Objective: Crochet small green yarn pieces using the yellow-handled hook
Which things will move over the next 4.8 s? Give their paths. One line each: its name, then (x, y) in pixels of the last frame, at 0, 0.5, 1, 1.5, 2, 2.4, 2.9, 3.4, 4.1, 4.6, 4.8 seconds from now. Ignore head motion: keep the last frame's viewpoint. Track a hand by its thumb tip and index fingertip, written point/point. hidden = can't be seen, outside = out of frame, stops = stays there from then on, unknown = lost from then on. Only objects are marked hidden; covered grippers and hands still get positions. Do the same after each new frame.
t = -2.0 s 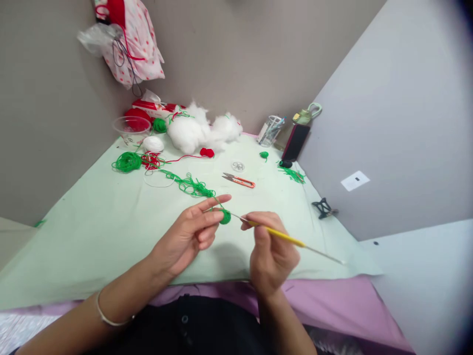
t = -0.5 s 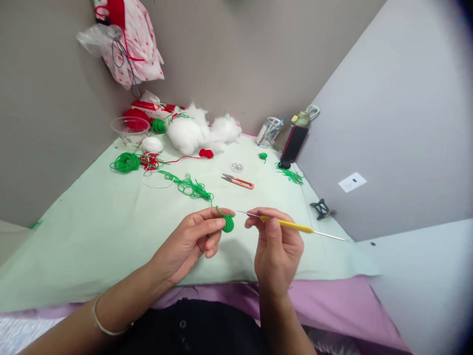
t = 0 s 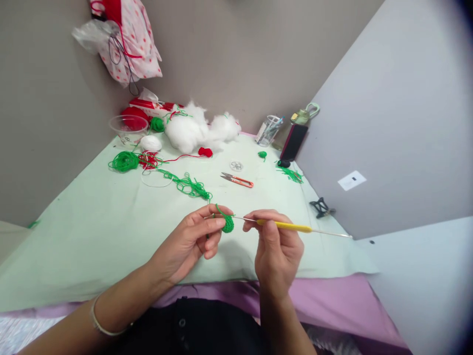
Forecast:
yellow-handled crochet hook: (288, 226) (287, 246) (286, 247) (275, 234) (281, 243) (288, 240) (284, 235) (270, 197) (252, 204) (240, 208) (240, 208)
small round green crochet piece: (228, 224) (227, 224) (235, 231) (233, 231) (221, 226) (226, 222) (223, 219) (252, 221) (251, 217) stops
loose tangled green yarn: (190, 186) (190, 186) (190, 186) (190, 186) (190, 186) (190, 186) (190, 186) (190, 186) (199, 187) (196, 182) (191, 175)
left hand: (230, 219)/(233, 215) (231, 219)/(230, 217) (240, 226)/(241, 210) (238, 230)/(236, 201) (233, 231)/(230, 203) (230, 219)/(232, 203) (231, 216)/(234, 207) (213, 207)/(200, 208) (204, 181)/(205, 184) (185, 174)/(178, 180) (162, 150)/(156, 155)
right hand: (267, 220)/(256, 218) (257, 231)/(247, 222) (259, 231)/(248, 223) (249, 223)/(243, 220) (249, 233)/(236, 230) (259, 226)/(247, 225) (253, 224)/(245, 219) (256, 199)/(251, 208) (203, 193)/(204, 196) (210, 188)/(215, 189) (212, 192)/(215, 191)

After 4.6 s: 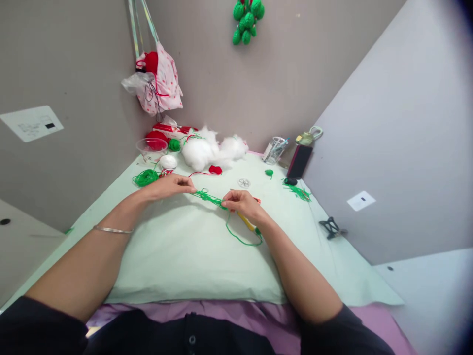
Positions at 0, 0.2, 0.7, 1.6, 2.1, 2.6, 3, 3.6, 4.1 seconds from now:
loose tangled green yarn: (208, 198) (204, 191) (214, 208) (210, 205) (211, 208) (212, 201) (184, 184) (212, 205) (218, 206)
left hand: (199, 191)/(192, 195) (180, 169)/(175, 173) (219, 202)/(220, 196) (211, 193)/(215, 188) (215, 202)/(213, 204) (217, 204)/(212, 208) unknown
right hand: (220, 204)/(224, 205) (222, 208)/(225, 207) (222, 207)/(222, 203) (224, 209)/(221, 204) (223, 207)/(220, 200) (220, 208)/(219, 206) (231, 219)/(234, 221) (224, 208)/(224, 212) (221, 210)/(220, 214)

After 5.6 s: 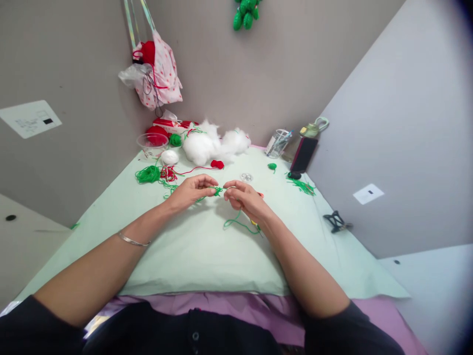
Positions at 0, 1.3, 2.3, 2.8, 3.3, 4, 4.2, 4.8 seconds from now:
loose tangled green yarn: (217, 191) (180, 162) (211, 200) (214, 195) (220, 191) (213, 192) (219, 193) (219, 195)
left hand: (220, 192)/(217, 187) (158, 146)/(158, 141) (223, 190)/(218, 188) (216, 192)/(216, 187) (222, 196)/(217, 197) (215, 181)/(213, 181) (221, 195)/(217, 195) (222, 191)/(218, 195)
right hand: (225, 192)/(224, 190) (238, 175)/(238, 184) (218, 199)/(221, 198) (220, 193)/(222, 199) (221, 192)/(224, 196) (221, 192)/(223, 194) (220, 194)/(221, 194) (228, 185)/(230, 187)

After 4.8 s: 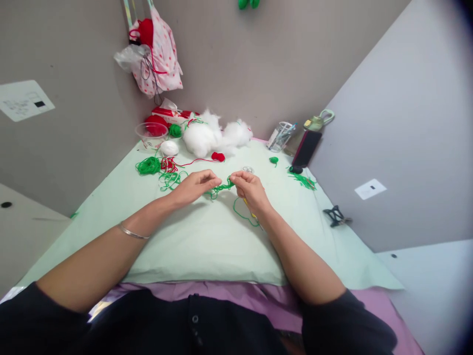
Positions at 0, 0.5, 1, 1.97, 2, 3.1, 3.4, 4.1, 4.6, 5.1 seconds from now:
loose tangled green yarn: (220, 187) (215, 188) (212, 186) (215, 188) (214, 188) (229, 181) (221, 191) (220, 191) (219, 192) (219, 195)
left hand: (223, 183)/(219, 187) (223, 180)/(216, 184) (216, 168)/(207, 174) (224, 183)/(218, 185) (223, 183)/(217, 185) (229, 186)/(223, 190) (230, 185)/(225, 186) (225, 184)/(219, 185) (225, 183)/(223, 185) (227, 185)/(223, 186)
right hand: (230, 177)/(231, 180) (221, 186)/(223, 187) (224, 182)/(227, 184) (222, 185)/(224, 186) (222, 185)/(224, 186) (235, 172)/(237, 174) (227, 178)/(227, 179) (227, 179)/(229, 185) (232, 174)/(232, 181) (225, 180)/(226, 185)

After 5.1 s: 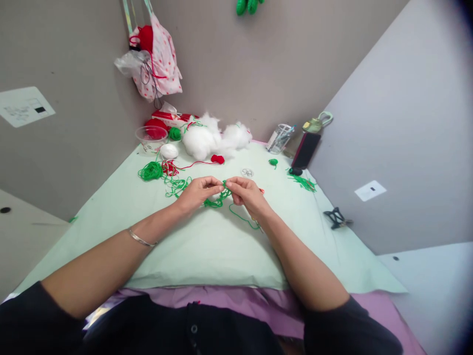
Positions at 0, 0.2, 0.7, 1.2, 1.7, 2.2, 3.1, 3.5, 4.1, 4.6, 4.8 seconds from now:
loose tangled green yarn: (219, 198) (221, 197) (219, 198) (219, 197) (221, 197) (222, 195) (229, 191) (212, 192) (166, 180) (195, 181) (206, 166)
left hand: (227, 188)/(222, 189) (227, 191)/(222, 191) (228, 192)/(226, 186) (225, 183)/(221, 186) (217, 173)/(217, 180) (228, 190)/(221, 191) (229, 198)/(220, 198) (213, 169)/(205, 173) (174, 169)/(167, 165) (210, 184)/(205, 188) (188, 164)/(179, 172)
right hand: (225, 184)/(225, 188) (227, 182)/(229, 186) (227, 184)/(227, 187) (226, 185)/(227, 187) (229, 183)/(230, 186) (233, 179)/(234, 183) (232, 184)/(233, 187) (230, 180)/(230, 184) (242, 200)/(242, 201) (212, 196)/(209, 192) (244, 168)/(243, 177)

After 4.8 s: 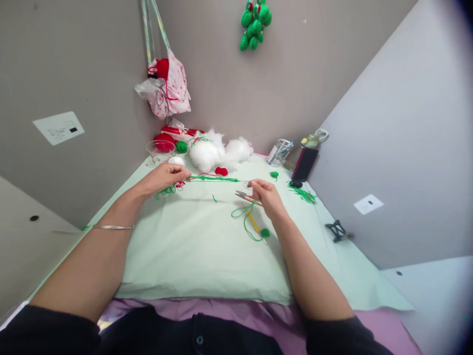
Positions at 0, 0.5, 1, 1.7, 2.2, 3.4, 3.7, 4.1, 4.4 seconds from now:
loose tangled green yarn: (213, 178) (213, 197) (216, 212) (191, 205) (193, 208) (209, 208) (213, 202) (217, 205) (228, 197)
left hand: (196, 177)/(188, 184) (201, 174)/(199, 169) (224, 207)/(219, 208) (212, 195)/(208, 194) (217, 199)/(213, 199) (212, 192)/(212, 190) unknown
right hand: (248, 181)/(246, 189) (238, 189)/(234, 194) (260, 176)/(258, 183) (261, 177)/(258, 185) (237, 191)/(237, 196) (229, 202)/(229, 206) (234, 195)/(233, 195) (218, 206)/(228, 212) (235, 195)/(240, 199)

